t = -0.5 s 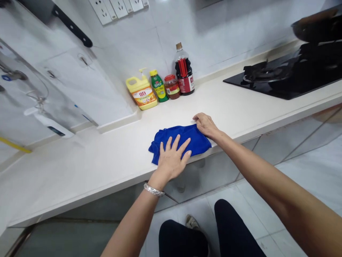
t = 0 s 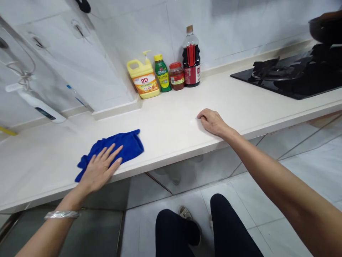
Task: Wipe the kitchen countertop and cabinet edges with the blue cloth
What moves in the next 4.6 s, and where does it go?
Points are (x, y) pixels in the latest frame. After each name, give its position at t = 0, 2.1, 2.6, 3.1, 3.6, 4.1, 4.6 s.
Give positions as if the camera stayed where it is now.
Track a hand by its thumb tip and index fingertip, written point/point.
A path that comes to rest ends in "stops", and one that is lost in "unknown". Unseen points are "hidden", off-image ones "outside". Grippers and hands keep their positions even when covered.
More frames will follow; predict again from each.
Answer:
blue cloth: (111, 152) (187, 132) (272, 103) (226, 95) (154, 122) (179, 143) (193, 142)
right hand: (203, 118)/(196, 119) (167, 146)/(165, 132) (242, 103)/(244, 98) (201, 95)/(207, 93) (134, 132)/(137, 123) (163, 163)/(157, 147) (182, 159)/(173, 148)

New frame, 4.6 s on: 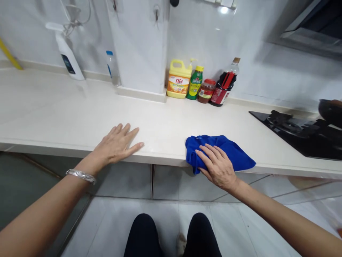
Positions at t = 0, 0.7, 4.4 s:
blue cloth: (218, 153) (170, 149) hidden
left hand: (142, 144)/(137, 130) (137, 139)/(136, 130) (136, 138)/(136, 130)
right hand: (198, 165)/(195, 151) (157, 164)/(146, 157) unknown

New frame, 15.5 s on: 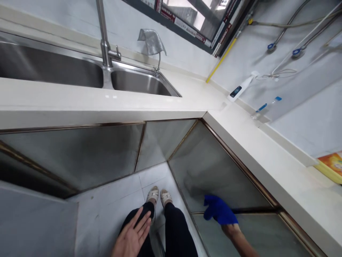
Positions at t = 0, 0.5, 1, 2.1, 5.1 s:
blue cloth: hidden (280, 210) hidden (179, 170) (117, 112)
left hand: (138, 226)/(139, 210) (142, 226)/(143, 212) (137, 233)/(138, 217) (125, 231)/(131, 216) (125, 128)/(132, 122)

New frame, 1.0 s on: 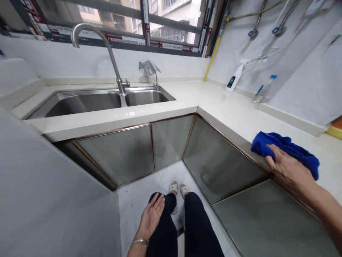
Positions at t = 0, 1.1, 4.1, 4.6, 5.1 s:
blue cloth: hidden (183, 157) (130, 120) (131, 141) (132, 157)
left hand: (156, 202)/(156, 194) (148, 201)/(152, 194) (137, 129)/(141, 125) unknown

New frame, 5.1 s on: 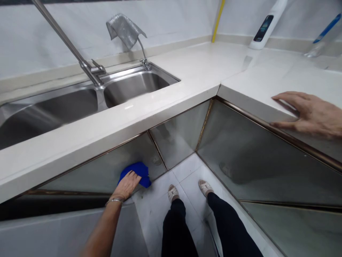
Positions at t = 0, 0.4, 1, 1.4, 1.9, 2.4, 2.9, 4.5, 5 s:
blue cloth: (136, 173) (138, 182) (148, 169) (149, 161) (140, 166) (147, 162) (143, 168) (136, 180) (132, 169)
left hand: (137, 180)/(142, 178) (141, 172)/(144, 156) (148, 156)/(141, 135) (149, 152)/(144, 132) (141, 152)/(129, 134) (144, 150)/(129, 136) (143, 154)/(130, 136) (132, 167)/(119, 145) (113, 160)/(106, 152)
right hand: (269, 121)/(266, 99) (269, 122)/(264, 92) (270, 122)/(259, 98) (267, 122)/(259, 95) (268, 121)/(258, 97) (270, 123)/(258, 101) (270, 122)/(261, 102) unknown

